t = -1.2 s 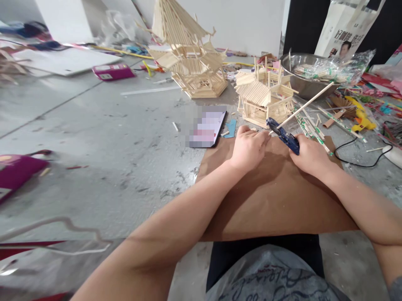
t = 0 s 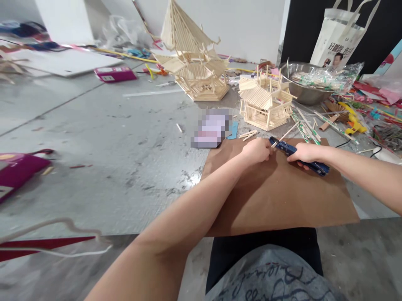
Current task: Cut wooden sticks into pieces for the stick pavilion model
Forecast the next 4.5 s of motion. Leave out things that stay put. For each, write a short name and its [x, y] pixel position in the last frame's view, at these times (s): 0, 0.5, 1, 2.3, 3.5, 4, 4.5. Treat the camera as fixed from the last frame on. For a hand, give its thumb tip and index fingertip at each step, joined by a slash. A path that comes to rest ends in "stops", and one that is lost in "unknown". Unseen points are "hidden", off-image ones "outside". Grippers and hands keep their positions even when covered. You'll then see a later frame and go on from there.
blue ratchet cutter: [294, 153] [294, 153] [295, 152] [294, 154] [292, 143] [295, 137] [295, 137]
long wooden stick: [285, 135] [285, 135] [285, 135] [285, 134] hidden hidden [304, 119]
short wooden stick piece: hidden hidden hidden hidden [257, 124] [267, 130] [269, 132]
left hand: [270, 153]/[271, 155] [270, 153]/[271, 156] [269, 153]/[270, 156] [269, 152]/[269, 156] [259, 129]/[259, 137] [269, 135]/[268, 142] [273, 137]/[272, 146]
right hand: [288, 162]/[296, 162] [289, 161]/[296, 162] [288, 162]/[296, 163] [290, 163]/[296, 167] [284, 151]/[294, 137] [305, 119]/[307, 122] [305, 123]/[309, 121]

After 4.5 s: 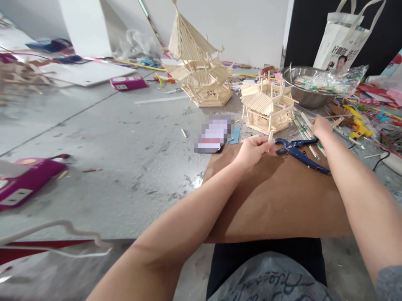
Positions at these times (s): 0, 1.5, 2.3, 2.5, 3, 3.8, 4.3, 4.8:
long wooden stick: [307, 122] [284, 142] [286, 145] [286, 145] [285, 142] [288, 143] stops
short wooden stick piece: [271, 137] [277, 152] hidden hidden hidden [277, 155] stops
left hand: [274, 142]/[274, 151] [278, 158]/[278, 161] [281, 160]/[279, 162] [283, 160]/[279, 164] [282, 159]/[279, 162] [258, 140]/[257, 146] [245, 137]/[249, 137] [260, 140]/[262, 142]
right hand: [309, 127]/[312, 124] [280, 156]/[277, 158] [278, 156]/[275, 156] [277, 155]/[275, 156] [277, 155]/[275, 155] [278, 151]/[281, 150] [278, 152]/[281, 151] [281, 149]/[283, 148]

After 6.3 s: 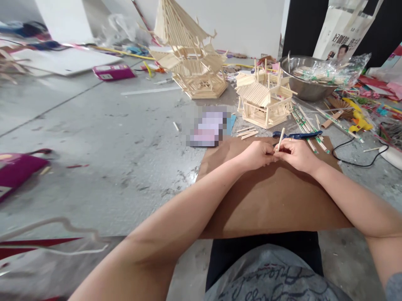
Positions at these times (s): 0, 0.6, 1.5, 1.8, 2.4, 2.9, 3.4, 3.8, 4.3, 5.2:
blue ratchet cutter: [295, 135] [295, 135] [293, 141] [302, 123] [302, 116] [315, 115] [293, 125] [284, 134] [282, 135] [290, 148]
long wooden stick: [281, 140] [282, 139] [277, 121] [269, 110] [284, 122] [281, 118] [268, 108] [278, 114] [279, 117] [279, 132]
short wooden stick piece: [276, 148] [277, 147] [271, 134] [265, 127] [276, 138] [274, 134] [262, 125] [264, 130] hidden hidden
left hand: [279, 159]/[273, 164] [280, 157]/[272, 163] [274, 140]/[272, 150] [269, 134]/[270, 139] [279, 146]/[278, 153] [277, 141]/[278, 147] [263, 130]/[263, 140] [262, 133]/[262, 140] [263, 132]/[259, 141] [266, 145]/[264, 152]
right hand: [275, 154]/[275, 156] [275, 152]/[276, 155] [294, 150]/[300, 148] [304, 129]/[308, 132] [315, 111]/[297, 122] [301, 129]/[295, 125] [299, 141]/[297, 127] [293, 148]/[289, 133] [291, 150]/[288, 138] [285, 158]/[295, 161]

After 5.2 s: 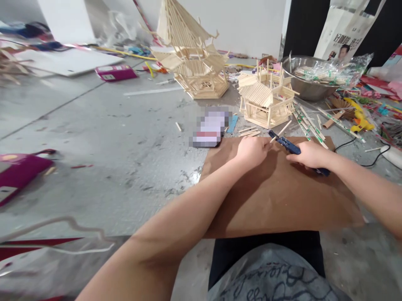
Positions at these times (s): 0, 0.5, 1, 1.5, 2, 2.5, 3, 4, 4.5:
blue ratchet cutter: [292, 148] [294, 156] [294, 155] [296, 157] [295, 157] [293, 156] [298, 143] [303, 135] [303, 135]
long wooden stick: [281, 132] [282, 139] [281, 139] [283, 138] [283, 139] hidden hidden hidden [272, 138]
left hand: [268, 145]/[266, 152] [270, 152]/[267, 159] [268, 152]/[266, 158] [270, 150]/[267, 158] [268, 149]/[269, 153] [267, 150]/[268, 154] [264, 141]/[262, 149] [250, 126]/[253, 132] [265, 130]/[266, 137]
right hand: [286, 158]/[297, 161] [294, 166]/[300, 170] [293, 166]/[300, 170] [293, 165]/[299, 171] [293, 166]/[298, 172] [291, 166]/[297, 170] [294, 151]/[306, 139] [253, 131]/[256, 132] [272, 132]/[272, 132]

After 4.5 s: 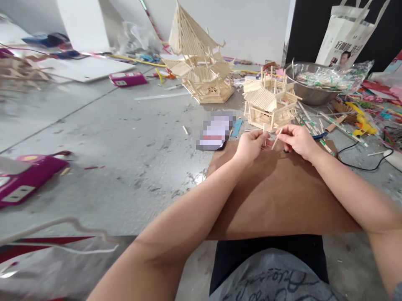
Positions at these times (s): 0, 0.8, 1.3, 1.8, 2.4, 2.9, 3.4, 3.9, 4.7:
long wooden stick: [276, 141] [283, 149] [282, 150] [285, 149] [297, 137] [289, 145] [286, 147] [283, 150] [281, 151]
short wooden stick piece: [264, 134] [280, 150] [280, 151] [280, 149] [278, 147] [279, 149] [279, 149] [280, 151] hidden
left hand: [268, 133]/[270, 140] [283, 154]/[283, 159] [284, 157]/[283, 160] [283, 156]/[282, 159] [281, 152]/[282, 153] [280, 154]/[278, 158] [281, 155]/[279, 158] [283, 156]/[279, 160] [283, 156]/[277, 162]
right hand: [276, 135]/[276, 135] [282, 147]/[282, 147] [279, 151]/[281, 151] [285, 143]/[287, 144] [290, 139]/[289, 140] [282, 149]/[280, 151] [283, 150]/[279, 143] [280, 154]/[277, 151] [279, 154]/[281, 156]

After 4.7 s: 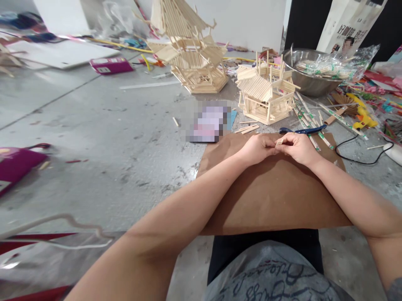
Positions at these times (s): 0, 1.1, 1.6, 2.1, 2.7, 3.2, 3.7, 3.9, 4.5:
blue ratchet cutter: [301, 131] [301, 131] [301, 131] [301, 131] [301, 131] [299, 138] [323, 104] [312, 109] [310, 115]
long wooden stick: [278, 145] [279, 150] [282, 145] [284, 140] [283, 141] [271, 129] [274, 129] [280, 136] [282, 136]
short wooden stick piece: hidden hidden hidden hidden hidden [269, 133] [273, 132] [278, 138] [280, 137]
left hand: [280, 150]/[273, 156] [275, 153]/[285, 143] [280, 154]/[280, 154] [282, 150]/[284, 154] [285, 152]/[284, 156] [276, 137]/[274, 146] [279, 138]/[278, 144] [284, 147]/[283, 151] [284, 145]/[284, 149]
right hand: [275, 147]/[277, 150] [278, 149]/[281, 152] [278, 149]/[279, 151] [277, 145]/[280, 146] [275, 147]/[280, 149] [300, 152]/[308, 150] [321, 125]/[331, 124] [314, 127]/[314, 128] [303, 131]/[292, 123]

